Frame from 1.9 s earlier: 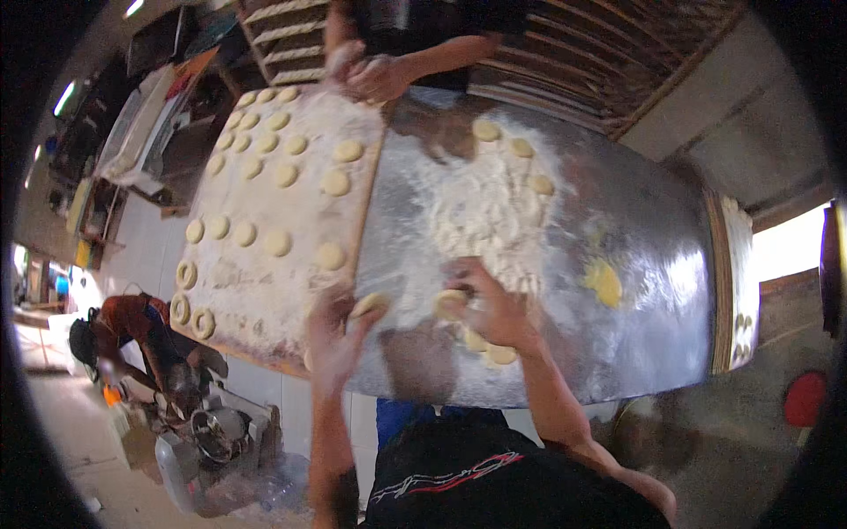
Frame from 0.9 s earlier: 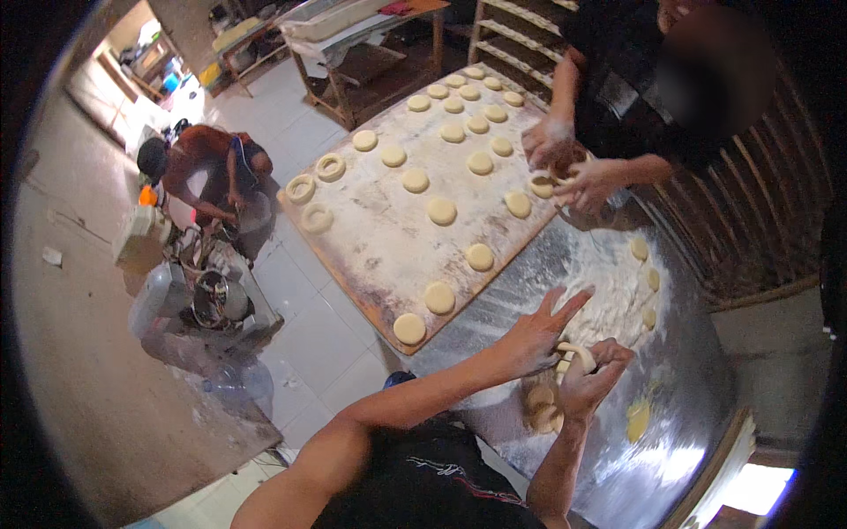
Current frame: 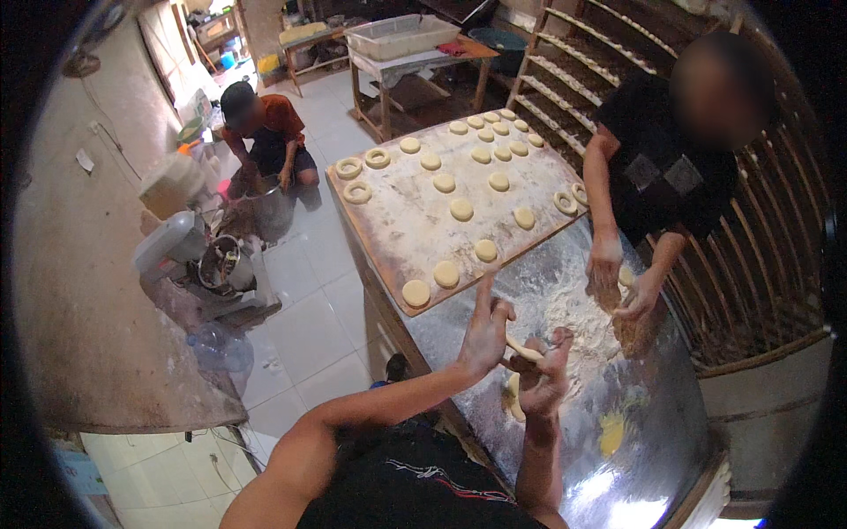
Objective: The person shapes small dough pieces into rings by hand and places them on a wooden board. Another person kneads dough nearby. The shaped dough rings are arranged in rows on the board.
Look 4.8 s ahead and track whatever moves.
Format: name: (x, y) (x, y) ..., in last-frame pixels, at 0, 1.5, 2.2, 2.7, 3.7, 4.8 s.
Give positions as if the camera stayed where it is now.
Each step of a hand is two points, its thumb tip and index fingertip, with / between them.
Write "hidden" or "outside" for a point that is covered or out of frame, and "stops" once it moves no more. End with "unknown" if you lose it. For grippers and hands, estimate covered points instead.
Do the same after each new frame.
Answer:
dough piece: (524, 349) (393, 187) (389, 180) stops
dough piece: (446, 274) (446, 274) (447, 289) (569, 376) (531, 322) (479, 336)
dough piece: (416, 292) (416, 292) (415, 304) (548, 339) hidden hidden
left hand: (506, 311)/(495, 279) (383, 168)/(377, 153) (412, 313)/(408, 299) (547, 335)/(549, 327) (524, 322)/(546, 277) (472, 300)/(459, 260)
right hand: (531, 366)/(548, 335) (436, 156)/(447, 138) (440, 295)/(445, 270) (573, 383)/(589, 367) (533, 336)/(554, 318) (508, 320)/(498, 318)

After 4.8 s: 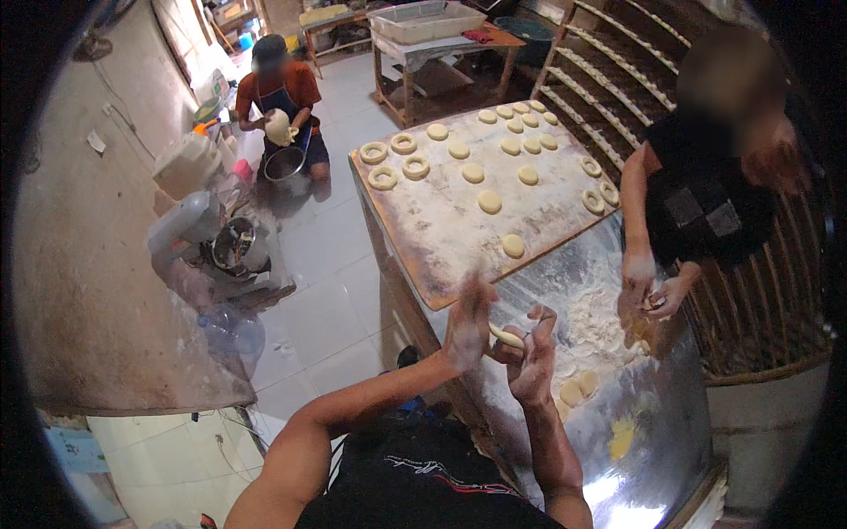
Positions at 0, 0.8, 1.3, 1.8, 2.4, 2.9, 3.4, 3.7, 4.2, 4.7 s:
dough piece: (506, 336) (411, 217) (400, 215) (393, 205) stops
dough piece: hidden hidden hidden (538, 401) (585, 397) (601, 370) (577, 357) (579, 375) (553, 376) (510, 312)
left hand: (501, 299)/(489, 257) (400, 204)/(387, 181) (391, 211)/(381, 190) (573, 337)/(575, 322) (588, 398)/(596, 379) (591, 363)/(633, 319) (563, 357)/(588, 327) (584, 385)/(605, 345) (545, 340)/(548, 308) (504, 265)/(489, 222)
right hand: (536, 321)/(524, 318) (415, 204)/(415, 203) (469, 208)/(482, 202) (515, 394)/(528, 385) (588, 407)/(595, 401) (599, 370)/(619, 369) (583, 356)/(606, 347) (582, 369)/(591, 370) (561, 371)/(571, 366) (519, 310)/(525, 298)

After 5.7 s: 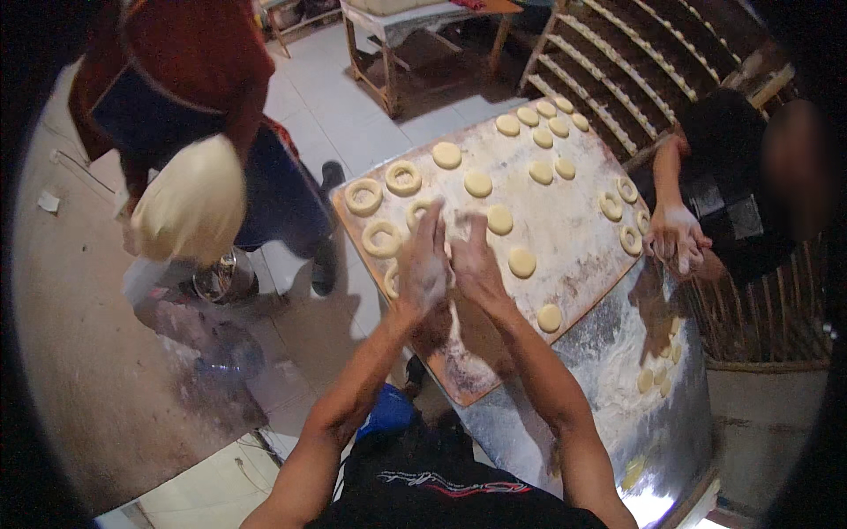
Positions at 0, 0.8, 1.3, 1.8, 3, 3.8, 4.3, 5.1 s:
dough piece: hidden (580, 442) (593, 454) (614, 447) (512, 429) (434, 323) stops
dough piece: (565, 468) (565, 468) (565, 468) (565, 468) (565, 468) (565, 468) (566, 465) (605, 467)
left hand: (441, 231)/(436, 204) (576, 442)/(583, 427) (589, 463)/(610, 444) (607, 431)/(656, 401) (510, 398)/(503, 372) (410, 290)/(396, 263) (572, 415)/(579, 395) (598, 462)/(635, 434)
right hand: (461, 241)/(461, 228) (606, 500)/(610, 492) (587, 465)/(593, 455) (611, 438)/(624, 447) (547, 406)/(520, 396) (474, 313)/(481, 286) (546, 470)/(560, 462) (599, 468)/(614, 465)

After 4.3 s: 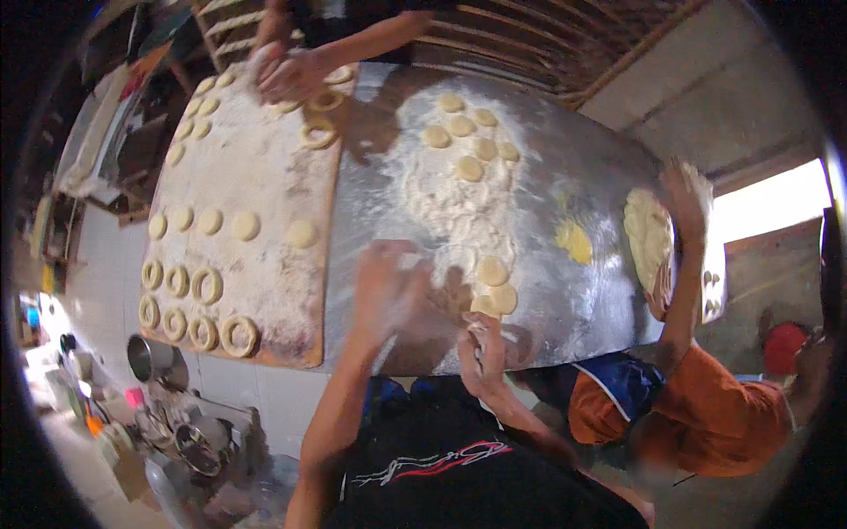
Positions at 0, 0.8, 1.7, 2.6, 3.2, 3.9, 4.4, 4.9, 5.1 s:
dough piece: (483, 309) (513, 278) (433, 287) (359, 367) (302, 357) (290, 333) stops
dough piece: (502, 299) (502, 299) (502, 299) (502, 299) (502, 299) (502, 299) (491, 299) (486, 272) (467, 277)
left hand: (417, 274)/(400, 254) (493, 283)/(488, 226) (395, 271)/(364, 247) (329, 362)/(296, 346) (278, 331)/(259, 311) (411, 320)/(391, 294) (498, 309)/(492, 282) (467, 287)/(458, 216) (442, 268)/(419, 220)
right hand: (468, 333)/(470, 315) (507, 284)/(519, 267) (446, 288)/(432, 250) (349, 350)/(343, 330) (288, 339)/(285, 318) (545, 329)/(548, 315) (506, 309)/(508, 291) (484, 280)/(503, 258) (461, 284)/(475, 254)

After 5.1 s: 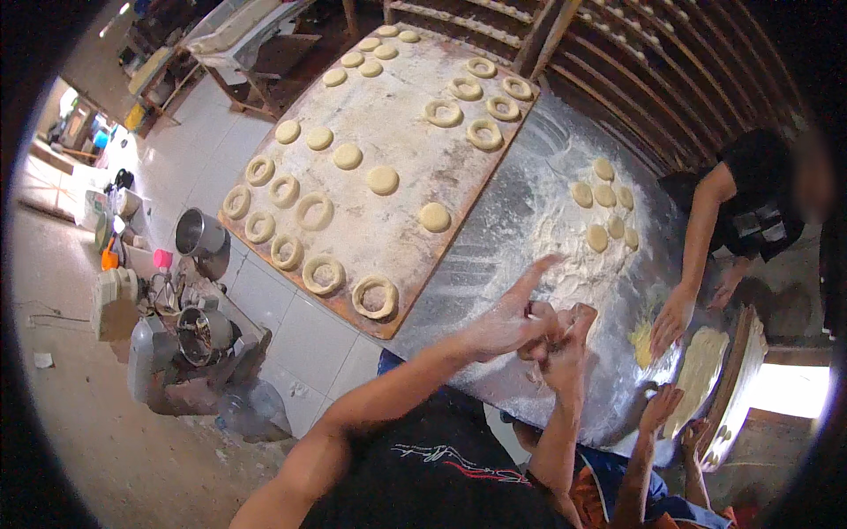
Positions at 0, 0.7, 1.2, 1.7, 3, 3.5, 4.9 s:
dough piece: (556, 331) (526, 354) (447, 340) (405, 244) (406, 258) stops
dough piece: (568, 362) (568, 362) (568, 362) (568, 362) (576, 358) (537, 319) (368, 269)
left hand: (545, 314)/(544, 261) (503, 319)/(509, 306) (456, 315)/(452, 274) (393, 221)/(392, 201) (565, 355)/(584, 307) (517, 272)/(496, 233) (351, 238)/(350, 215)
right hand: (546, 334)/(572, 315) (565, 342)/(534, 336) (459, 304)/(448, 300) (426, 243)/(444, 217) (575, 365)/(596, 360) (532, 330)/(557, 305) (367, 246)/(371, 228)

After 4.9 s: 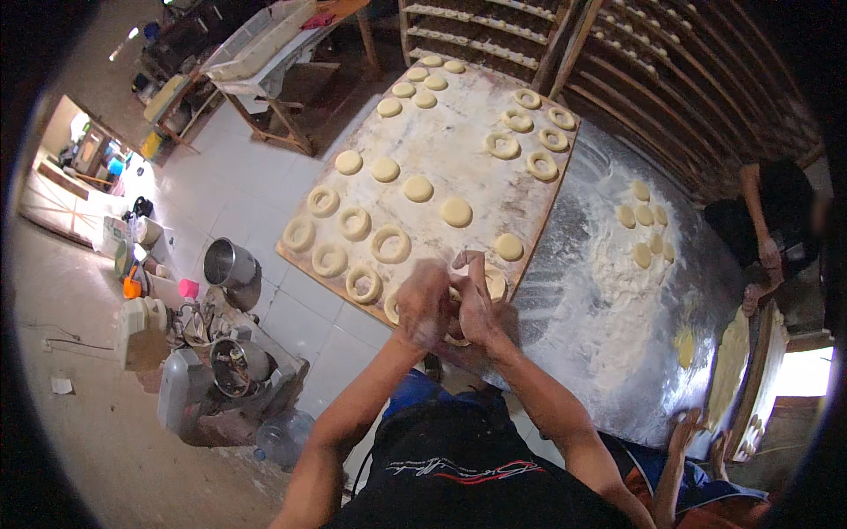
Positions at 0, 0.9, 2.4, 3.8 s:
dough piece: (451, 299) (439, 263) stops
dough piece: (508, 246) (543, 307) (589, 314) (528, 272)
dough piece: (455, 212) (516, 243) (570, 350) (570, 350)
left hand: (439, 270)/(436, 248) (525, 256)/(521, 242) (576, 265)/(567, 236) (514, 251)/(516, 230)
right hand: (452, 277)/(452, 260) (536, 310)/(552, 293) (607, 309)/(604, 280) (533, 262)/(527, 256)

